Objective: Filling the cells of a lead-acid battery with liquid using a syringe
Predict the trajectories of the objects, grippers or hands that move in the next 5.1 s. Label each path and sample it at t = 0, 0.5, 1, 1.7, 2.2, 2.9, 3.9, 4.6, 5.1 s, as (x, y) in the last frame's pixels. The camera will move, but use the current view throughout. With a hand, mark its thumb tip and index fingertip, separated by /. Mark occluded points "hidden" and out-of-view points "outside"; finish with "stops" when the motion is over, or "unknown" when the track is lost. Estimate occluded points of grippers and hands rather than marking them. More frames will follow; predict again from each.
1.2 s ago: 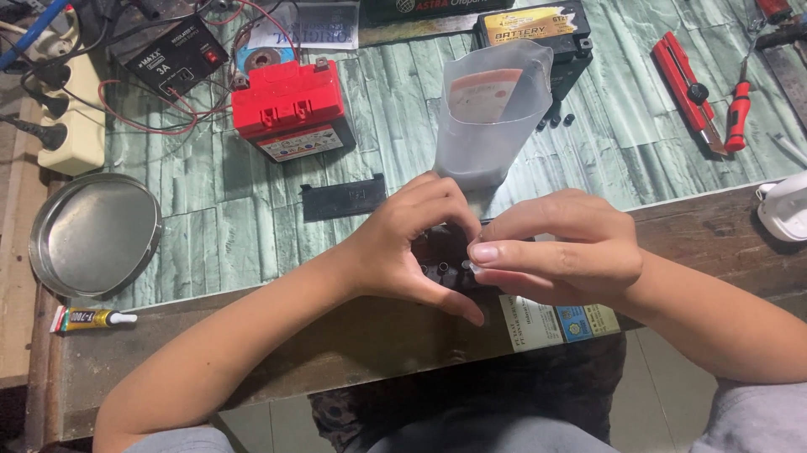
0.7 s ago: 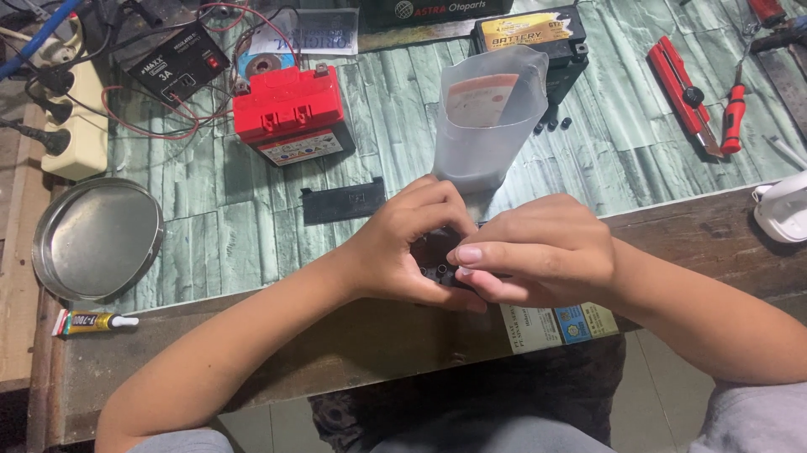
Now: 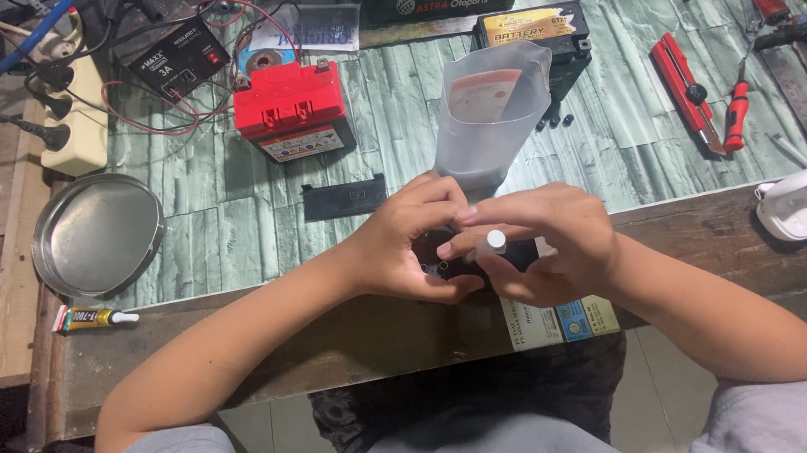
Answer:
clear syringe with white plunger: (484, 248) (483, 256) (482, 268) (474, 265) (477, 255) (502, 248) (487, 251) stops
left hand: (478, 284)/(469, 246) (479, 316)/(466, 252) (477, 315)/(458, 233) (475, 290)/(453, 230) (479, 271)/(472, 259) (481, 276)/(469, 261) (470, 273)/(465, 219) (476, 270)/(465, 228) (472, 277)/(466, 225)
right hand: (477, 246)/(466, 219) (477, 258)/(464, 243) (471, 268)/(458, 253) (468, 268)/(455, 250) (487, 256)/(472, 240) (570, 227)/(544, 212) (475, 262)/(468, 245) (473, 260)/(463, 238) (470, 266)/(467, 236)

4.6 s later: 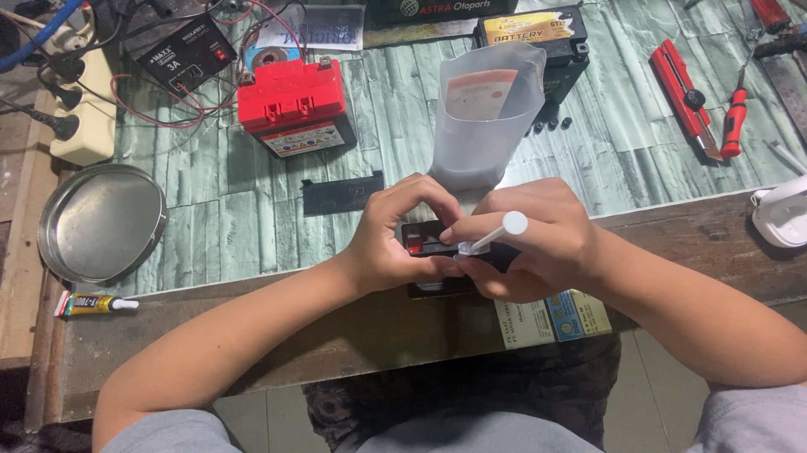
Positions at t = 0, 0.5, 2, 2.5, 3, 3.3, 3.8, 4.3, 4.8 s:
clear syringe with white plunger: (477, 247) (476, 247) (476, 246) (479, 246) (518, 225) (695, 90) (632, 51) (605, 62) (623, 57)
left hand: (466, 265)/(457, 224) (461, 271)/(458, 221) (436, 209)/(459, 219) stops
right hand: (462, 254)/(453, 233) (459, 260)/(457, 231) (506, 244)/(470, 214) (509, 236)/(464, 241) (526, 229)/(499, 230) outside/(683, 88) outside/(638, 57) (802, 59)/(614, 70) (802, 25)/(643, 58)

